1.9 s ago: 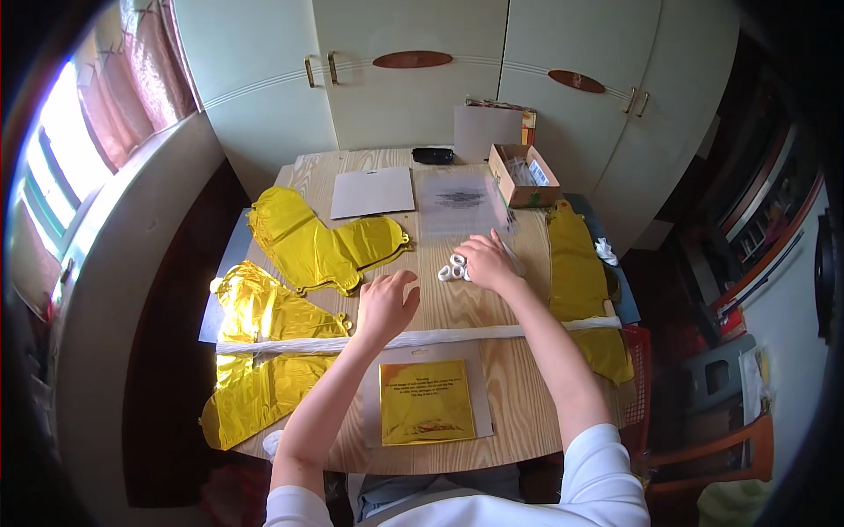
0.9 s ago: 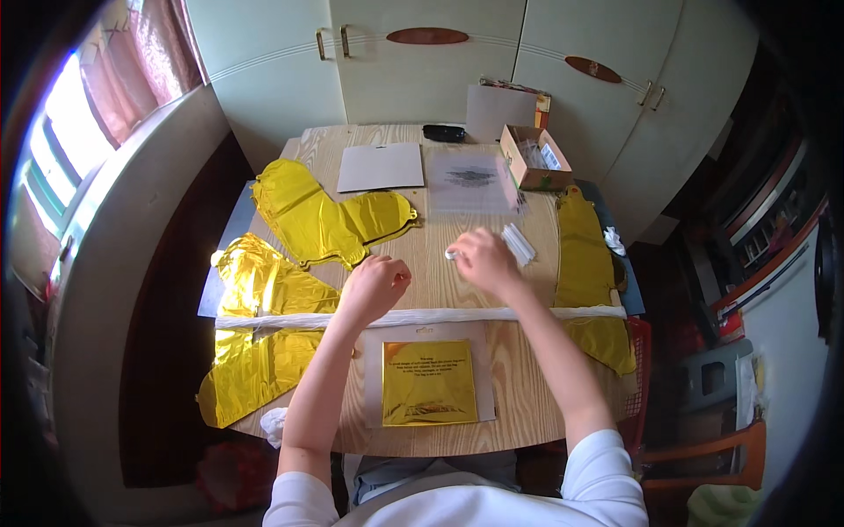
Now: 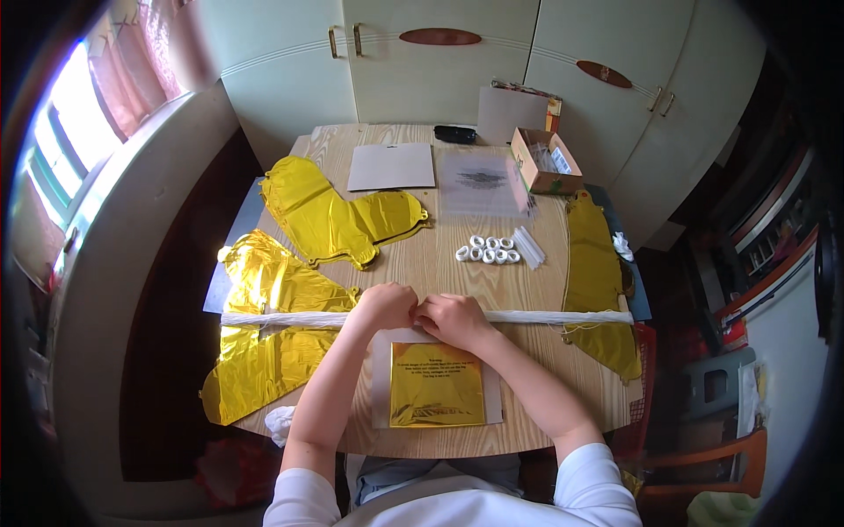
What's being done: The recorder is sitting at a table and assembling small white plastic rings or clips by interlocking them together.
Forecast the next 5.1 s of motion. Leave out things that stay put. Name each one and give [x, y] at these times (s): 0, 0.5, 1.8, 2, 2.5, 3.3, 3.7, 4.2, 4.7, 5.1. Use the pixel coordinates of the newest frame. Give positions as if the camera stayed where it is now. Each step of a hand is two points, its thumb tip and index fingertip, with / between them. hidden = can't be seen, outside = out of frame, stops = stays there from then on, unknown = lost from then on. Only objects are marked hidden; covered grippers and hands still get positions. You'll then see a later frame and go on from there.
white ribbon coil: hidden [444, 288] [444, 233] [436, 276] [450, 243] [438, 265] [452, 253] [442, 255] [442, 283] [449, 248]
left hand: [410, 321]/[405, 316] [442, 294]/[437, 289] [430, 247]/[442, 251] [437, 267]/[444, 279] [437, 251]/[441, 253] [428, 261]/[440, 272] [443, 258]/[442, 266] [429, 263]/[444, 264] [439, 276]/[449, 282] [446, 261]/[453, 267]
right hand: [421, 319]/[425, 317] [451, 307]/[451, 287] [455, 284]/[455, 291] [474, 268]/[468, 274] [457, 283]/[452, 287] [456, 276]/[455, 281] [451, 287]/[451, 291] [453, 282]/[451, 282] [458, 274]/[457, 280] [451, 287]/[449, 288]

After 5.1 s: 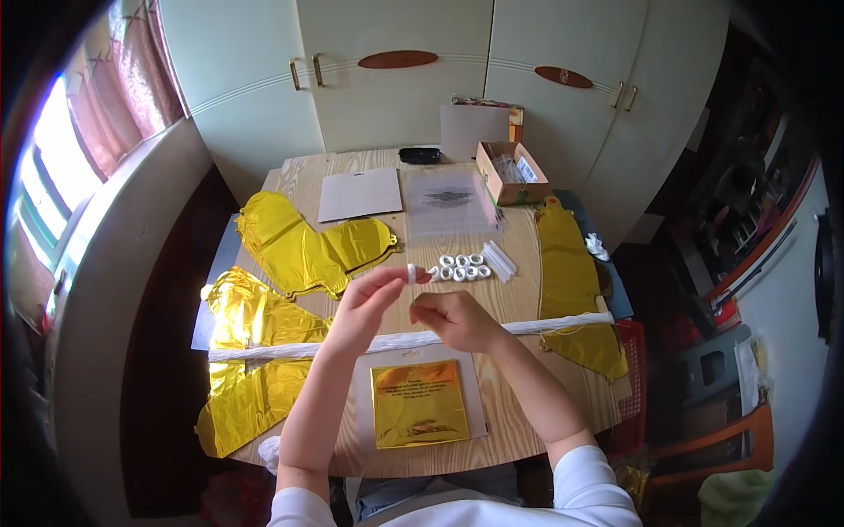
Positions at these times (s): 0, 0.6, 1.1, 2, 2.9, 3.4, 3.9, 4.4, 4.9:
white ribbon coil: [411, 273] [416, 285] [422, 290] [430, 299] [427, 293] [432, 264] stops
left hand: [409, 286]/[416, 290] [406, 290]/[419, 287] [414, 297]/[428, 291] [430, 311]/[436, 301] [423, 297]/[414, 292] [427, 262]/[431, 256] [428, 260]/[435, 258] [408, 260]/[415, 250] [382, 284]/[386, 275]
right hand: [418, 310]/[417, 311] [418, 294]/[418, 293] [429, 286]/[426, 285] [433, 297]/[422, 281] [435, 288]/[436, 284] [474, 265]/[486, 244] [479, 268]/[494, 249] [478, 252]/[477, 240] [484, 255]/[484, 244]

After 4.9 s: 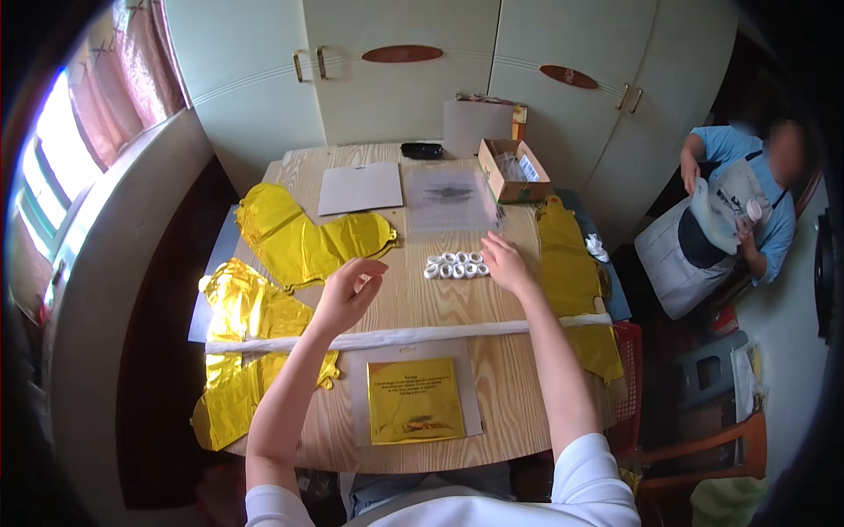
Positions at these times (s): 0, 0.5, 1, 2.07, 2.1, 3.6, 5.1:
stack of clear plastic bags: [715, 215] [715, 215] [715, 215] [715, 215] [715, 215] [434, 190] [446, 189]
left hand: [378, 281]/[383, 271] [391, 338]/[391, 334] [396, 341]/[391, 337] [396, 341]/[391, 338] [396, 341]/[391, 338] [396, 206]/[377, 196] [425, 223]/[406, 209]
right hand: [481, 253]/[482, 242] [420, 332]/[417, 330] unknown

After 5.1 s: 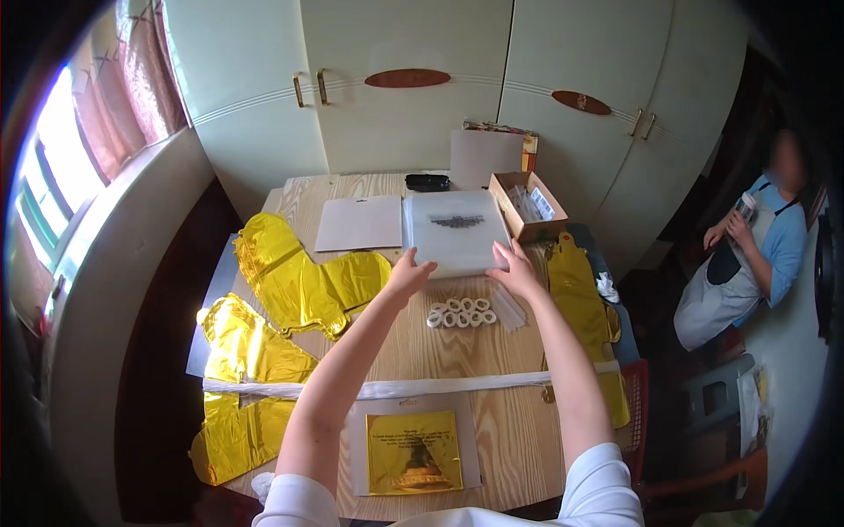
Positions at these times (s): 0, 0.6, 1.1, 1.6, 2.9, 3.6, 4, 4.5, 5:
white ribbon coil: hidden hidden hidden hidden hidden hidden [430, 376] [426, 361] [391, 318]
left hand: [433, 265]/[414, 248] [352, 304]/[349, 291] [388, 392]/[390, 387] [394, 399]/[395, 393] [404, 396]/[401, 389] [405, 396]/[402, 390] [408, 397]/[403, 387] [438, 357]/[442, 354] [376, 324]/[382, 321]
right hand: [487, 274]/[497, 241] [552, 294]/[555, 291] [419, 397]/[419, 393] [424, 394]/[426, 395] [420, 388]/[420, 386] [418, 390]/[420, 387] [433, 381]/[430, 370] [421, 371]/[406, 352] [417, 355]/[417, 368]

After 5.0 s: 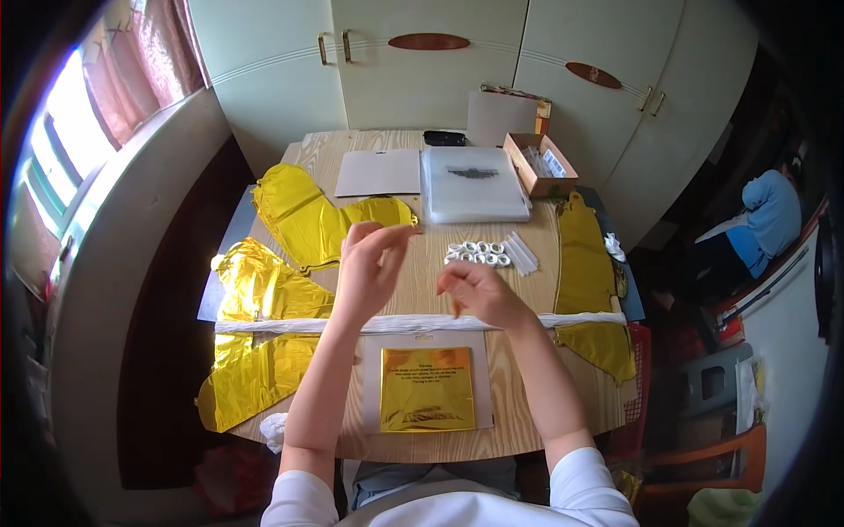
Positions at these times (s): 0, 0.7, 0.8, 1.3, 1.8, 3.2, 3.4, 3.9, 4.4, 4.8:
white ribbon coil: [419, 237] [444, 241] [444, 279] [438, 246] [436, 277] [434, 271] [442, 245] [439, 279] [439, 245] [446, 262]
left hand: [406, 240]/[410, 240] [424, 244]/[433, 259] [426, 269]/[425, 283] [422, 250]/[436, 255] [418, 268]/[428, 278] [419, 266]/[423, 270] [433, 265]/[439, 267] [424, 273]/[438, 275] [426, 256]/[442, 244] [439, 279]/[439, 269]
right hand: [443, 275]/[441, 290] [433, 284]/[433, 288] [448, 278]/[444, 284] [441, 279]/[436, 289] [451, 265]/[447, 272] [440, 273]/[435, 279] [436, 283]/[434, 288] [451, 271]/[446, 273] [435, 272]/[437, 266] [444, 266]/[458, 257]

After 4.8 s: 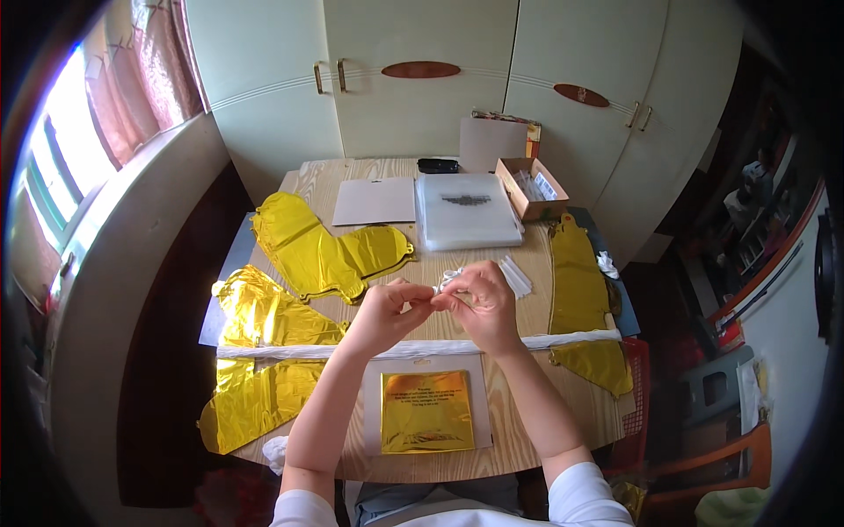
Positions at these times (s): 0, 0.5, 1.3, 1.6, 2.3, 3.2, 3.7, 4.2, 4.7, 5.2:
white ribbon coil: [435, 292] [440, 305] [439, 291] [435, 301] [455, 266] [447, 273] [442, 278] stops
white ribbon strand: hidden hidden hidden hidden hidden hidden hidden [420, 338] [445, 302] [433, 295]
left hand: [433, 306]/[433, 296] [436, 310]/[441, 311] [430, 301]/[436, 308] [433, 302]/[441, 305] [377, 264]/[375, 255] [355, 258]/[354, 253] [359, 261]/[361, 255] [405, 335]/[404, 322] [444, 310]/[446, 314] [426, 288]/[428, 284]
right hand: [436, 294]/[449, 285] [440, 299]/[443, 297] [452, 290]/[451, 283] [442, 304]/[434, 290] [460, 260]/[459, 261] [445, 292]/[448, 269] [421, 355]/[424, 355] [426, 335]/[428, 330] [460, 312]/[451, 290] [443, 326]/[443, 336]

